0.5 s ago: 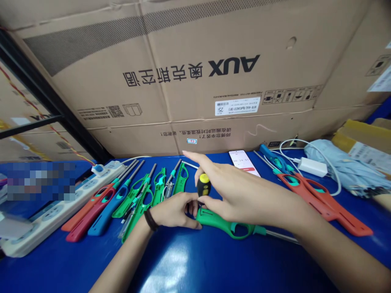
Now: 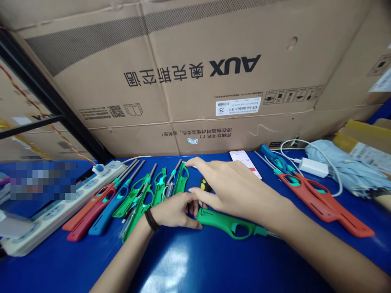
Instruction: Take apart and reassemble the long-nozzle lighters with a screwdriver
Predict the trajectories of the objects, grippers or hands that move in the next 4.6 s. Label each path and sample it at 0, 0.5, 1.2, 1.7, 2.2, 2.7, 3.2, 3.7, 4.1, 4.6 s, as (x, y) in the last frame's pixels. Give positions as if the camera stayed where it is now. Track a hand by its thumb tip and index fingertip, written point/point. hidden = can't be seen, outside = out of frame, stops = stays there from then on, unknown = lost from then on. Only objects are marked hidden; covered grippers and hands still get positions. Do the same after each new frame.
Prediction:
black and yellow screwdriver: (205, 186) (208, 184) (204, 182) (200, 182) (197, 189) (208, 189) (202, 189) (216, 159) (225, 213) (227, 218)
left hand: (204, 230)/(198, 216) (203, 230)/(203, 214) (203, 228)/(199, 215) (204, 229)/(201, 214) (203, 228)/(202, 215) (203, 229)/(204, 213) (202, 222)/(201, 211) (198, 215)/(202, 216) (199, 217)/(202, 218) (197, 210)/(198, 211)
right hand: (196, 187)/(190, 168) (189, 186)/(194, 167) (185, 188)/(181, 166) (212, 190)/(178, 155) (178, 191)/(179, 168) (215, 194)/(186, 167) (201, 188)/(178, 166) (203, 169)/(193, 128) (217, 234)/(218, 215) (218, 229)/(214, 215)

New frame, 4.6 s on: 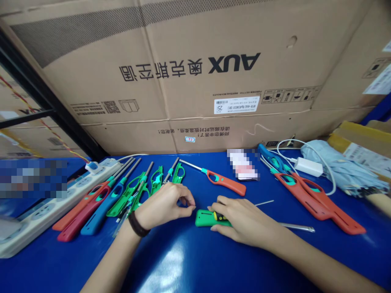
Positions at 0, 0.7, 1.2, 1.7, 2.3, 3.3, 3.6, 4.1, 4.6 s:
black and yellow screwdriver: (224, 216) (266, 177) (265, 200) (266, 224) (262, 181) (249, 199) stops
green long-nozzle lighter: (224, 222) (236, 223) (233, 212) (214, 258) (239, 180) (228, 203) (227, 204) (231, 198) (227, 237)
left hand: (193, 209)/(194, 210) (237, 244)/(233, 220) (230, 229)/(230, 206) (209, 281)/(216, 249) (235, 190)/(231, 182) (230, 211)/(240, 190) (225, 215)/(242, 192) (222, 203)/(233, 185) (219, 191)/(222, 181)
right hand: (214, 228)/(211, 213) (245, 175)/(242, 171) (249, 213)/(247, 203) (255, 254)/(240, 219) (238, 175)/(242, 184) (234, 204)/(235, 212) (234, 206)/(234, 214) (231, 199)/(234, 208) (229, 203)/(240, 211)

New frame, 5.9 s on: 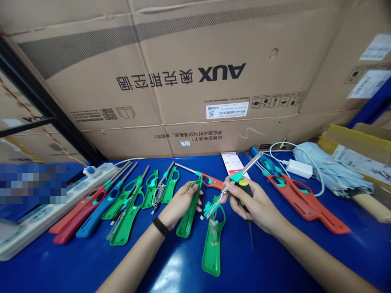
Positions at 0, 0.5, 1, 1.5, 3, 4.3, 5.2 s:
black and yellow screwdriver: (246, 195) (249, 191) (250, 188) (247, 191) (253, 190) (257, 188) (226, 183)
green long-nozzle lighter: (213, 243) (213, 243) (213, 243) (213, 243) (213, 243) (213, 243) (222, 234)
green lighter casing half: hidden (187, 229) (187, 229) (187, 229) (187, 229) (187, 229) (187, 216)
lighter nozzle and fuel tank assembly: (225, 194) (228, 189) (229, 187) (228, 187) (233, 182) (229, 187) (212, 206)
right hand: (225, 181)/(224, 189) (228, 176)/(229, 188) (231, 173)/(230, 186) (228, 175)/(230, 189) (238, 169)/(234, 178) (239, 167)/(237, 186) (221, 192)/(219, 182)

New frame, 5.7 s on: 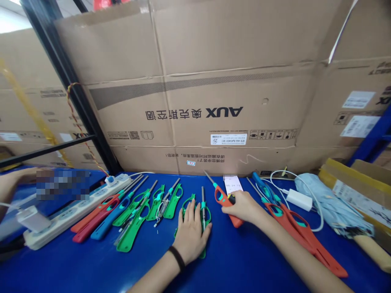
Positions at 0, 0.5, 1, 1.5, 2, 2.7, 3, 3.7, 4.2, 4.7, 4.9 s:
black and yellow screwdriver: (232, 199) (240, 223) (237, 231) (238, 233) (237, 232) (264, 209) (252, 219) (261, 220) (256, 240) (246, 249) (249, 252)
green long-nozzle lighter: (205, 228) (204, 201) (201, 203) (201, 203) (203, 196) (202, 202) stops
green lighter casing half: (186, 213) (189, 198) (189, 196) (189, 196) (191, 190) (189, 196) stops
lighter nozzle and fuel tank assembly: (203, 212) (202, 193) (199, 195) (199, 195) (201, 189) (199, 195) stops
red long-nozzle lighter: (227, 204) (234, 228) (232, 230) (231, 232) (222, 239) (214, 239) (214, 239) (208, 251) (223, 267) (212, 247) (210, 256)
left hand: (209, 223)/(200, 204) (209, 196)/(199, 184) (185, 230)/(180, 217) (181, 217)/(178, 221) (206, 206)/(204, 198) (217, 221)/(215, 228) (224, 234)/(217, 227) (214, 247)/(215, 240) (234, 286)/(226, 258) (231, 262)/(228, 262) (234, 267)/(230, 264)
right hand: (225, 209)/(232, 210) (232, 230)/(226, 212) (231, 237)/(224, 211) (230, 237)/(225, 212) (224, 228)/(222, 219) (255, 206)/(255, 198) (245, 219)/(244, 205) (261, 211)/(257, 203) (238, 241)/(235, 237) (232, 259)/(248, 264) (237, 263)/(254, 265)

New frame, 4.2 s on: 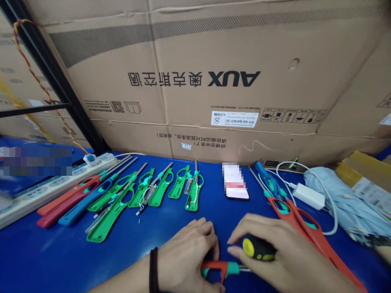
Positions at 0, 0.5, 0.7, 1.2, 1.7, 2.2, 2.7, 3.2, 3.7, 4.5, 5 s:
black and yellow screwdriver: (259, 249) (243, 253) (246, 257) (246, 253) (241, 247) (238, 246) (255, 246) (261, 208) (234, 216) (175, 221) (174, 222)
red long-nozzle lighter: (211, 271) (200, 247) (197, 258) (195, 251) (199, 241) (199, 247) (198, 242) (200, 229) (213, 250) (210, 244) (208, 251)
left hand: outside/(216, 259) (221, 267)/(218, 266) (224, 273)/(220, 268) (226, 267)/(222, 262) (233, 267)/(215, 251) (223, 259)/(218, 255) (231, 266)/(213, 248) (183, 252)/(207, 222) (183, 277)/(194, 236) (186, 265)/(193, 239) (185, 250)/(182, 245)
right hand: (234, 247)/(231, 241) (224, 264)/(243, 271) (229, 270)/(250, 273) (230, 265)/(252, 267) (225, 256)/(239, 263) (229, 254)/(238, 260) (235, 258)/(247, 265) (245, 206)/(241, 198) (228, 212)/(227, 204) (163, 247)/(153, 206) (174, 244)/(144, 229)

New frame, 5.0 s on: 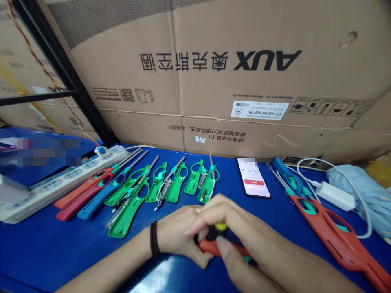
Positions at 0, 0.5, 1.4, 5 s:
black and yellow screwdriver: (218, 230) (221, 207) (203, 200) (226, 211)
left hand: (210, 249)/(206, 243) (211, 257)/(216, 242) unknown
right hand: (218, 254)/(188, 238) (205, 199)/(199, 184) (199, 205)/(190, 193) (227, 216)/(213, 202)

